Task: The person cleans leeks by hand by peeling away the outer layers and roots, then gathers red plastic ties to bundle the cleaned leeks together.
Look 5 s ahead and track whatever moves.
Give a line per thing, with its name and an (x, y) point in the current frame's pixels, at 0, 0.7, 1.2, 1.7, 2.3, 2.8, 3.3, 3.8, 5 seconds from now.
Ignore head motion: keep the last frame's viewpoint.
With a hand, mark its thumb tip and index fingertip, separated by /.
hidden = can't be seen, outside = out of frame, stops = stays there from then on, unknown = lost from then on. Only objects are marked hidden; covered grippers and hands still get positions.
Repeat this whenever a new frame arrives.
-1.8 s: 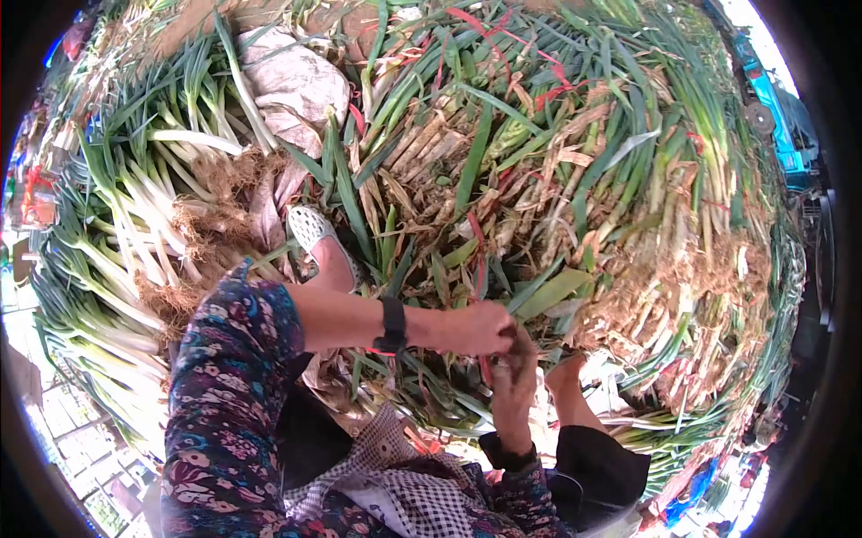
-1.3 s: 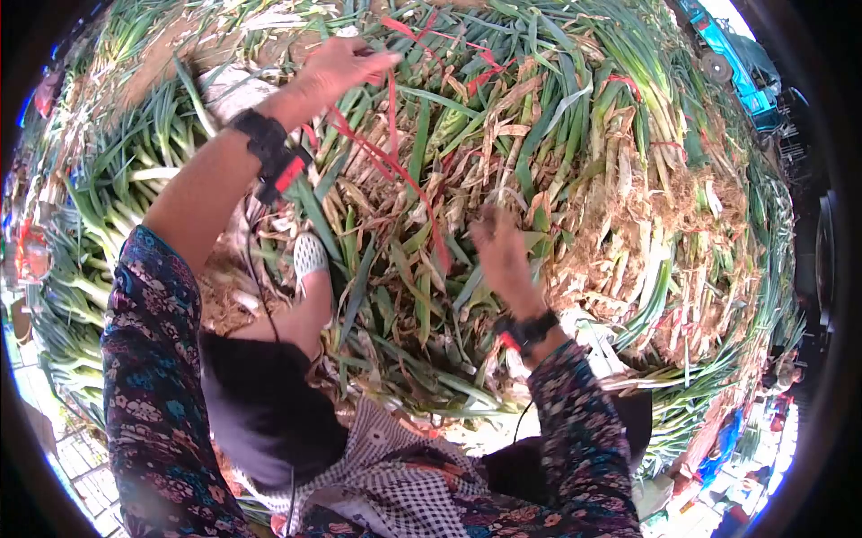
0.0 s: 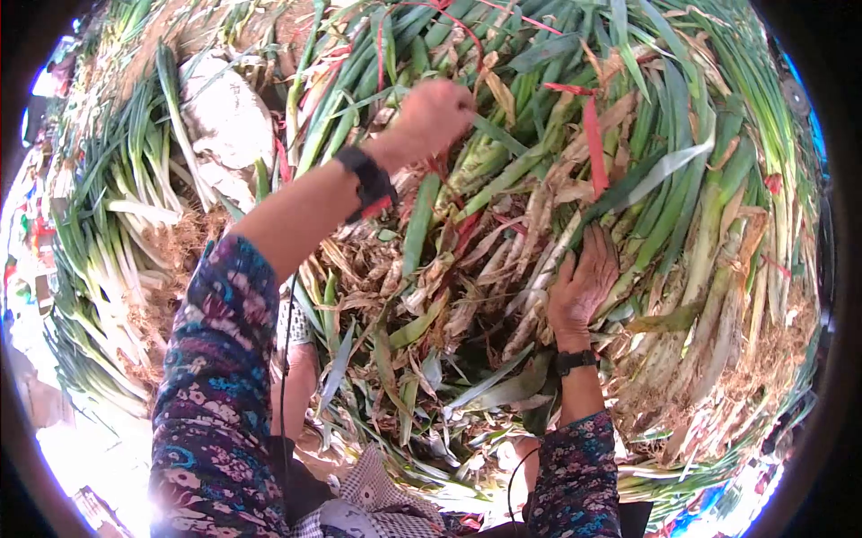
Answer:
red plastic ties: (438, 165) (553, 277) (413, 101) (518, 462) outside outside outside hidden hidden
left hand: (474, 119)/(470, 114) (515, 270)/(529, 267) (343, 73)/(329, 74) outside unknown
right hand: (571, 256)/(591, 227) (573, 252)/(593, 228) (573, 250)/(590, 225) (568, 252)/(588, 229) outside unknown

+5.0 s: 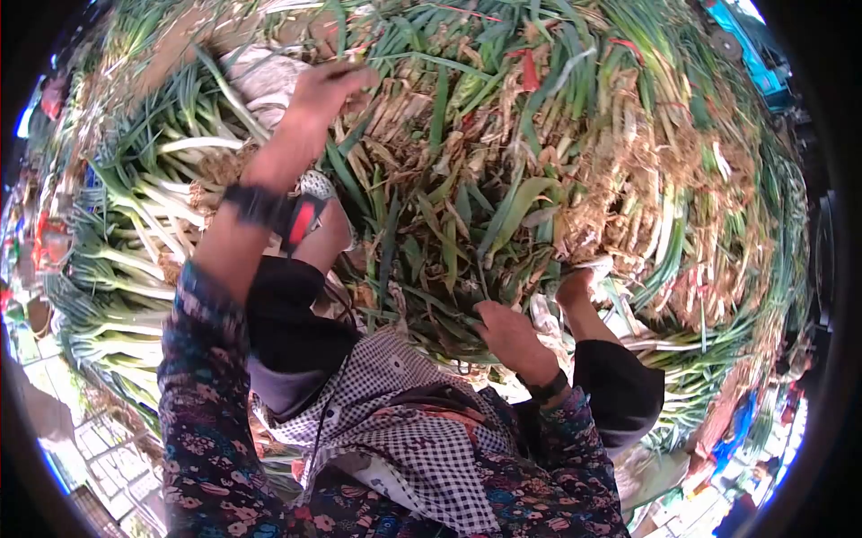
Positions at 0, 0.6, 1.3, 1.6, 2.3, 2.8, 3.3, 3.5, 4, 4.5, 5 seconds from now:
leek with green leaves: hidden (365, 94) (355, 106) (348, 121) (437, 102) (475, 163) (531, 293) (539, 338) (610, 385) (754, 437) (709, 318)
left hand: (369, 74)/(372, 72) (370, 121)/(355, 108) (354, 137)/(336, 124) (345, 159)/(328, 151) (443, 115)/(437, 114) (479, 200)/(470, 188) (498, 245)/(495, 242) (527, 272)/(526, 265) (623, 336)/(620, 331) (787, 431)/(787, 413) (738, 308)/(739, 294)
right hand: (479, 327)/(479, 312) (441, 322)/(443, 315) (444, 314)/(448, 309) (443, 309)/(446, 303) (484, 274)/(484, 268) (488, 233)/(484, 230) (541, 384)/(553, 366) (541, 438)/(561, 424) (612, 488)/(610, 469) (652, 527)/(670, 501) (585, 400)/(583, 385)

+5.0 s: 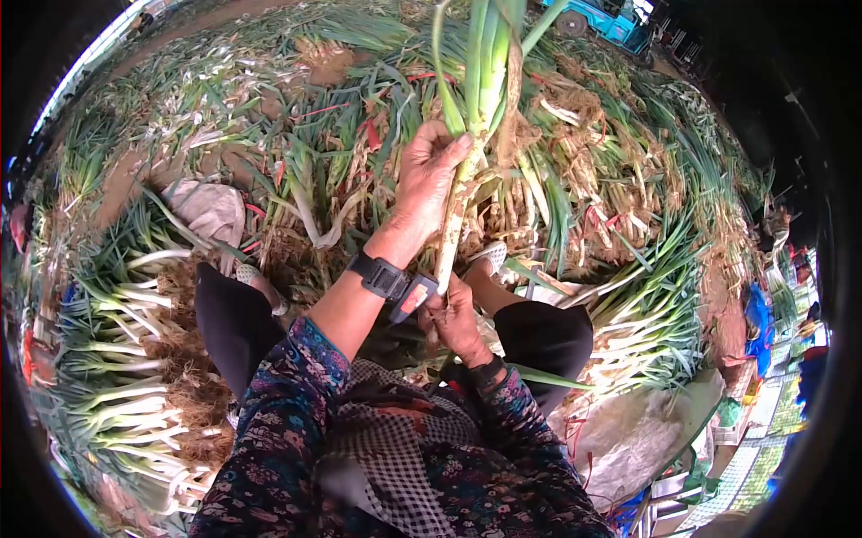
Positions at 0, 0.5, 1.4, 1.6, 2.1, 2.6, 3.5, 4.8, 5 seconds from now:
leek with green leaves: (466, 168) (442, 167) (429, 182) (425, 178) (400, 195) (394, 195) (404, 196) (402, 198) (421, 192)
left hand: (465, 140)/(462, 134) (453, 219)/(455, 193) (453, 180)/(427, 144) (439, 177)/(413, 149) (400, 181)/(381, 160) (388, 184)/(378, 167) (408, 202)/(397, 202) (406, 215)/(392, 212) (444, 321)/(437, 310)
right hand: (427, 287)/(426, 282) (448, 281)/(448, 262) (414, 301)/(418, 299) (410, 310)/(410, 305) (405, 312)/(407, 305) (399, 296)/(402, 293) (417, 291)/(423, 282) (406, 305)/(409, 294) (415, 298)/(415, 293)

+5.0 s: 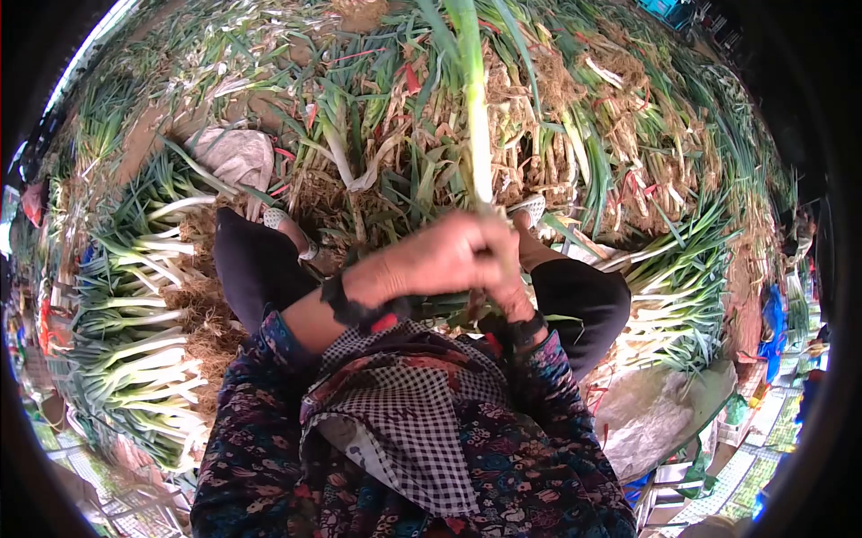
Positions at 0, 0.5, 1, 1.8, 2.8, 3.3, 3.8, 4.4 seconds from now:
leek with green leaves: (478, 128) (446, 132) (433, 121) (496, 120) (313, 129) (331, 153) (342, 163) (336, 155)
left hand: (499, 264)/(493, 251) (460, 128)/(453, 123) (394, 135)/(398, 131) (477, 181)/(475, 172) (247, 71)/(261, 73) (291, 88)/(319, 93) (289, 103)/(321, 111) (287, 105)/(322, 111)
right hand: (462, 241)/(462, 236) (469, 243)/(469, 237) (468, 238)/(475, 223) (486, 245)/(475, 236) (457, 302)/(460, 285) (346, 208)/(348, 208) (406, 217)/(413, 219) (371, 189)/(373, 179)

